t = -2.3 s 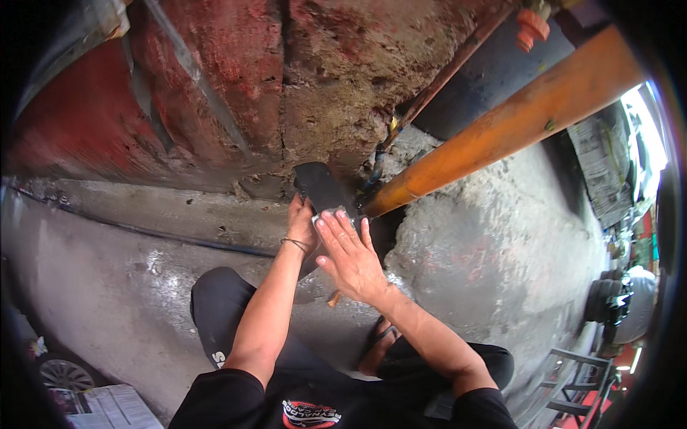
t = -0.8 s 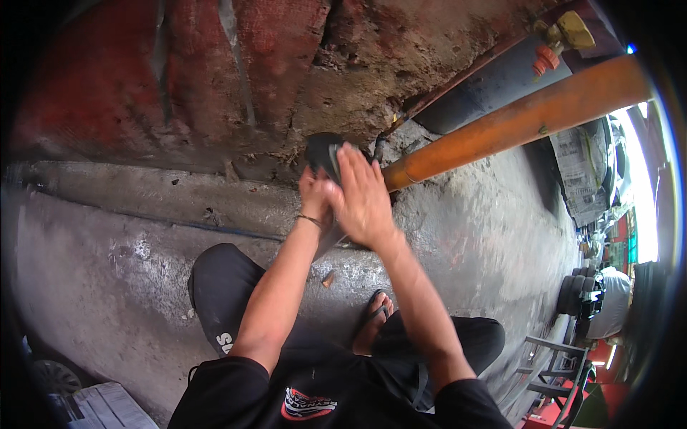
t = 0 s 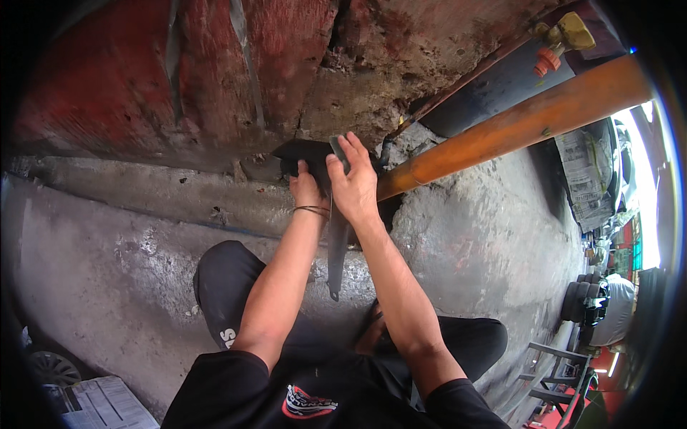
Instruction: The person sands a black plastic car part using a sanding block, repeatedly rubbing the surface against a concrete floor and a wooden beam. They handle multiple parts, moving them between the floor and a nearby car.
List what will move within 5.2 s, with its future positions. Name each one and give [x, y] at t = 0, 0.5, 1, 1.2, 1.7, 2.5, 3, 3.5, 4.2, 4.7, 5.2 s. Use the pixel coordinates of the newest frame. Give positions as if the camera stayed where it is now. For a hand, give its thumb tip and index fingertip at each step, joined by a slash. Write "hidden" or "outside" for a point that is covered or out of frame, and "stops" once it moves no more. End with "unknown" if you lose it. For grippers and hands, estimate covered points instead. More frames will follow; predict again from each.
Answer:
black mud flap with long thin arm: [322, 163] [335, 204] [339, 185] [321, 179] [344, 179] [354, 181] [336, 254] [335, 188] [296, 191] [281, 239] [286, 234]
sanding block with gray sandpaper: [338, 150] [336, 163] [345, 201] [328, 172] [337, 203] [363, 155] [352, 189] [339, 230] [379, 231] [357, 210] [360, 214]
gray rag: hidden hidden hidden hidden hidden hidden hidden hidden [323, 225] [309, 272] [311, 265]
left hand: [305, 156]/[311, 156] [336, 191]/[346, 194] [343, 185]/[351, 195] [334, 187]/[346, 188] [350, 184]/[354, 188] [369, 191]/[377, 199] [340, 193]/[348, 200] [340, 193]/[354, 197] [297, 195]/[302, 203] [284, 250]/[289, 247] [286, 239]/[293, 241]
right hand: [338, 157]/[348, 139] [333, 164]/[337, 152] [334, 238]/[352, 200] [329, 214]/[345, 176] [326, 234]/[346, 197] [359, 175]/[376, 155] [346, 180]/[366, 165] [326, 251]/[355, 214] [377, 232]/[383, 219] [362, 207]/[363, 200] [361, 211]/[362, 206]

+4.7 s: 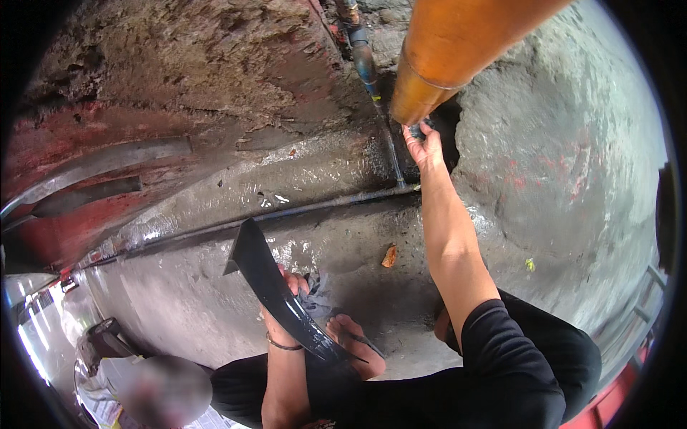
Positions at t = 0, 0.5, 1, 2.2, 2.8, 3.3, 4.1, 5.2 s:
black mud flap with long thin arm: [263, 270] [276, 252] [280, 165] [284, 168] [259, 171] [256, 176] [259, 200] [312, 151]
sanding block with gray sandpaper: [416, 131] [421, 135] [284, 237] [261, 271] [258, 304] [238, 267] [284, 184] [264, 288]
gray rag: [316, 296] [324, 280] hidden hidden [319, 196] hidden hidden hidden
left hand: [270, 284]/[280, 273] [278, 259]/[290, 256] [283, 175]/[307, 174] [279, 164]/[292, 156] [274, 172]/[282, 179] [278, 212]/[294, 204] [281, 212]/[316, 203] [298, 172]/[310, 129]
right hand: [421, 125]/[420, 115] [420, 132]/[420, 123] [311, 261]/[279, 225] [289, 326]/[270, 277] [291, 356]/[266, 306] [246, 307]/[238, 251] [249, 221]/[277, 170] [286, 325]/[242, 265]

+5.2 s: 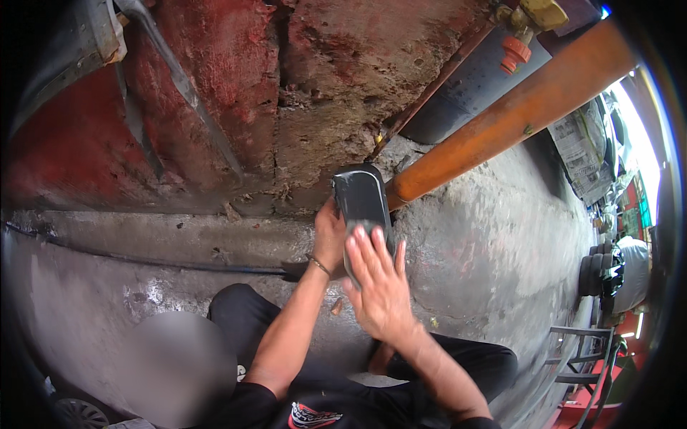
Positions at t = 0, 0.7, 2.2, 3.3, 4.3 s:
black mud flap with long thin arm: [363, 206] [359, 252] [294, 288] [452, 221] hidden
sanding block with gray sandpaper: [359, 241] [379, 209] [364, 229] [613, 186] hidden
left hand: [360, 211]/[359, 198] [358, 228]/[348, 213] [293, 293]/[300, 278] [432, 191]/[436, 190] unknown
right hand: [352, 270]/[358, 227] [383, 232]/[373, 201] [362, 222]/[359, 218] [614, 196]/[604, 158] unknown

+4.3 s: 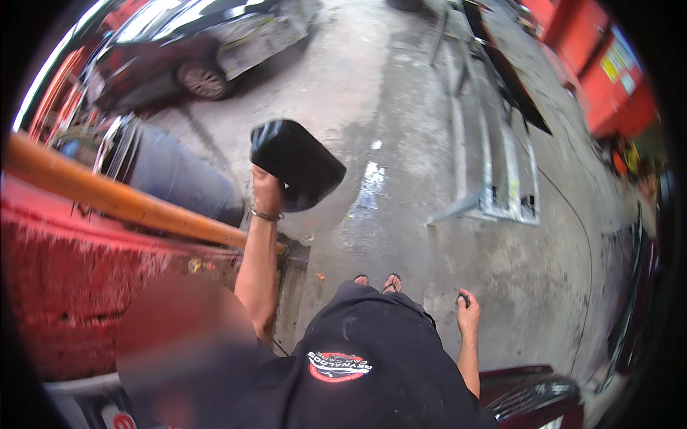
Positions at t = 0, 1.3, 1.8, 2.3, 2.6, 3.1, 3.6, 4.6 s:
black mud flap with long thin arm: [298, 163] [578, 332] [611, 316] [625, 313] [624, 327] [625, 343] hidden [632, 316]
sanding block with gray sandpaper: [463, 299] [582, 343] [601, 324] [612, 326] [610, 339] [608, 358] [626, 360] [622, 327]
gray rag: hidden [563, 293] [607, 295] [634, 304] [615, 279] [620, 279] [624, 279] hidden
left hand: [279, 159]/[283, 150] [575, 283]/[572, 281] [618, 284]/[616, 284] [642, 304]/[638, 304] [623, 274]/[618, 273] [591, 265]/[587, 262] [627, 280]/[624, 278] [627, 317]/[624, 319]
right hand: [461, 298]/[462, 291] [580, 333]/[583, 346] [605, 311]/[598, 327] [619, 320]/[609, 334] [617, 331]/[609, 343] [612, 358]/[609, 360] [629, 360]/[627, 359] [627, 324]/[619, 329]

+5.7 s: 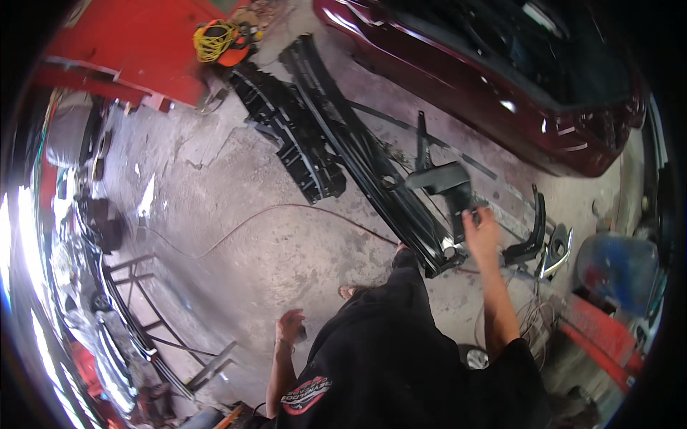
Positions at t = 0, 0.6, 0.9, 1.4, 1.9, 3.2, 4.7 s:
wide dark gray mud flap: [449, 187] [189, 349] [181, 345] [190, 360] [199, 403] outside outside
sanding block with gray sandpaper: [473, 218] [205, 337] [184, 324] [181, 318] [179, 382] outside outside
gray rag: [299, 332] [221, 364] [205, 347] [194, 356] [201, 398] hidden hidden
left hand: [299, 318]/[300, 314] [208, 353]/[213, 350] [191, 338]/[198, 337] [186, 354]/[188, 352] [196, 401]/[196, 398] outside outside
right hand: [463, 214]/[470, 208] [203, 344]/[201, 334] [185, 330]/[177, 324] [174, 319]/[176, 316] [178, 386]/[184, 386] outside outside

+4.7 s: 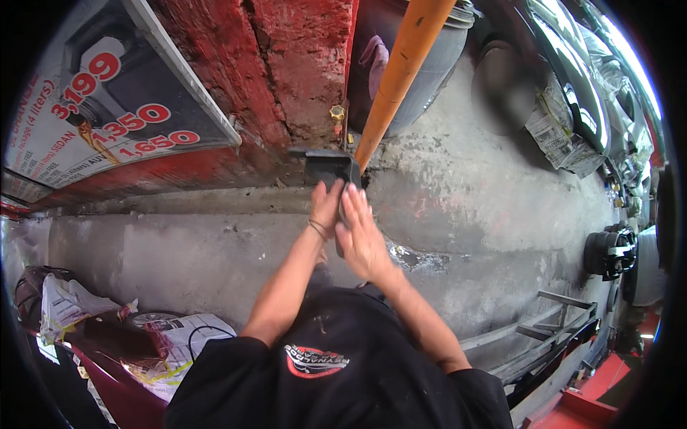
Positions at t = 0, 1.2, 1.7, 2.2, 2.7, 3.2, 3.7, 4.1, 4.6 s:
wide dark gray mud flap: [338, 169] [303, 131] [309, 126] [315, 136] [321, 134] [298, 120] [320, 116] [345, 113] [367, 165]
sanding block with gray sandpaper: [343, 209] [315, 166] [313, 152] hidden hidden hidden [328, 153] [354, 139] [407, 130]
left hand: [341, 180]/[344, 180] [305, 131]/[313, 133] [309, 137]/[318, 136] [320, 126]/[332, 120] [323, 132]/[341, 125] [296, 131]/[317, 126] [321, 131]/[330, 125] [346, 130]/[353, 127] [349, 136]/[360, 151]
right hand: [343, 229]/[349, 193] [319, 194]/[314, 158] [315, 171]/[314, 136] [310, 127]/[310, 101] [327, 147]/[326, 118] [316, 193]/[308, 155] [327, 176]/[330, 135] [346, 156]/[361, 119] [401, 124]/[389, 134]

